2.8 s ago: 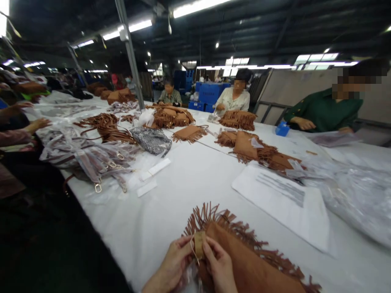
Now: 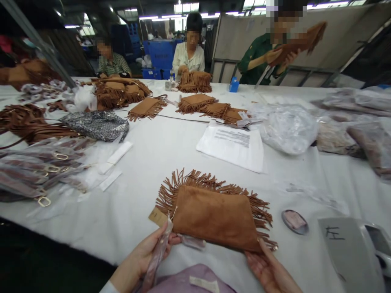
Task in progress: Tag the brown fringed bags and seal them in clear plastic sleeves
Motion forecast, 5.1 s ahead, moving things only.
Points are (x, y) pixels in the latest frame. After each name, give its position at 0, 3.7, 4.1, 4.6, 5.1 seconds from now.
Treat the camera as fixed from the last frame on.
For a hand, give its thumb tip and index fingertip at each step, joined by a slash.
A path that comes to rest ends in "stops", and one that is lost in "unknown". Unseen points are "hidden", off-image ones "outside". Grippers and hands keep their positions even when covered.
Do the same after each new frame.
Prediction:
brown fringed bag: (215, 216) (224, 215) (222, 212) stops
kraft paper hang tag with string: (158, 217) hidden (195, 203) (196, 206) (197, 209)

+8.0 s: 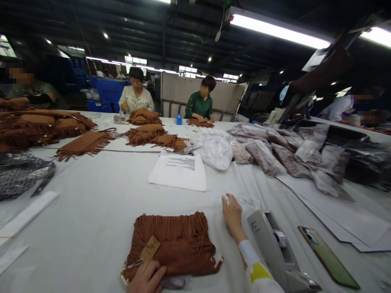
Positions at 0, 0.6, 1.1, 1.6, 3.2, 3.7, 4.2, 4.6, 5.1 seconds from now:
brown fringed bag: hidden (163, 252) (159, 251) (162, 252) (171, 236) (165, 214) stops
small translucent plastic pouch: (235, 200) (223, 203) (165, 225) (147, 237) stops
right hand: (223, 198)/(224, 196) (220, 199)/(219, 200) (175, 227)/(172, 222) (149, 258)/(142, 261) (196, 244)/(197, 227) unknown

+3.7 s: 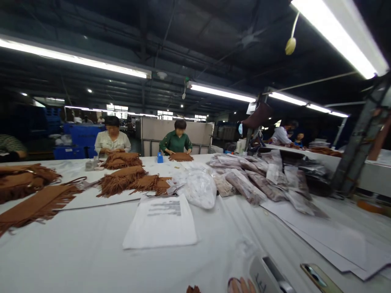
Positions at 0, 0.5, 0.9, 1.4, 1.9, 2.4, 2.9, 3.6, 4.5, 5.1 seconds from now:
clear plastic sleeve with printed text: (161, 221) (161, 221) (161, 218) (160, 219) (163, 222) (162, 220) (145, 233) (153, 256) (150, 280) (151, 286)

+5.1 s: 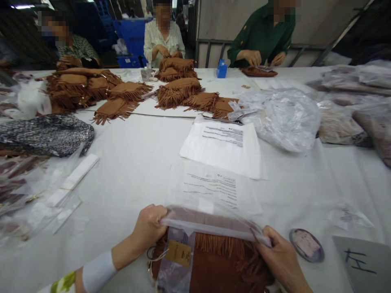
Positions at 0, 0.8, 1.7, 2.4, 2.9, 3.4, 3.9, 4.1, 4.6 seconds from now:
brown fringed bag: (211, 256) (211, 256) (211, 256) (211, 256) (211, 256) (208, 239) (203, 207) (199, 218) (199, 218)
kraft paper hang tag with string: (179, 253) (179, 253) (179, 253) (179, 253) (179, 253) (178, 232) (179, 200) (173, 211) (173, 211)
small translucent plastic pouch: (177, 259) (177, 259) (177, 259) (177, 259) (177, 259) (180, 233) (180, 203) (175, 214) (175, 214)
clear plastic sleeve with printed text: (212, 203) (203, 226) (206, 225) (204, 221) (207, 227) (206, 235) (201, 225) (196, 254) outside
left hand: (172, 213)/(159, 224) (136, 275)/(152, 251) (148, 259)/(146, 260) (150, 256)/(152, 256) (153, 254)/(149, 257) (153, 256)/(154, 262) (145, 247)/(142, 248) (129, 273)/(126, 278) outside
right hand: (254, 237)/(268, 247) outside outside outside/(261, 282) outside/(253, 290) (255, 286)/(246, 282) outside/(260, 292) outside outside

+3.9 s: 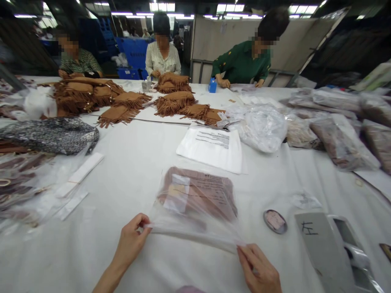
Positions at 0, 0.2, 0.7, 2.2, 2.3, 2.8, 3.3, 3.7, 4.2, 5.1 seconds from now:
brown fringed bag: (197, 195) (193, 206) (193, 206) (190, 225) (190, 224) (189, 226) (184, 230) (182, 236) stops
kraft paper hang tag with string: (177, 191) (171, 202) (171, 202) hidden hidden (166, 213) (164, 219) hidden hidden (159, 223)
small translucent plastic pouch: (178, 193) (172, 204) (172, 204) (166, 215) (166, 216) (165, 219) (162, 228) (160, 231) stops
clear plastic sleeve with printed text: (195, 205) (191, 229) (182, 269) (182, 271) (181, 271) (175, 275) (176, 282) (186, 276) (186, 265) outside
left hand: (150, 225)/(147, 227) (137, 244)/(134, 250) outside (138, 292)/(133, 284) (128, 283)/(124, 270) outside outside (183, 271)/(191, 257) (236, 260)/(231, 228) outside
right hand: (243, 255)/(238, 248) (246, 290)/(237, 280) outside (174, 279)/(173, 249) (169, 281)/(166, 253) (176, 255)/(159, 247) (171, 265)/(163, 250) outside outside outside

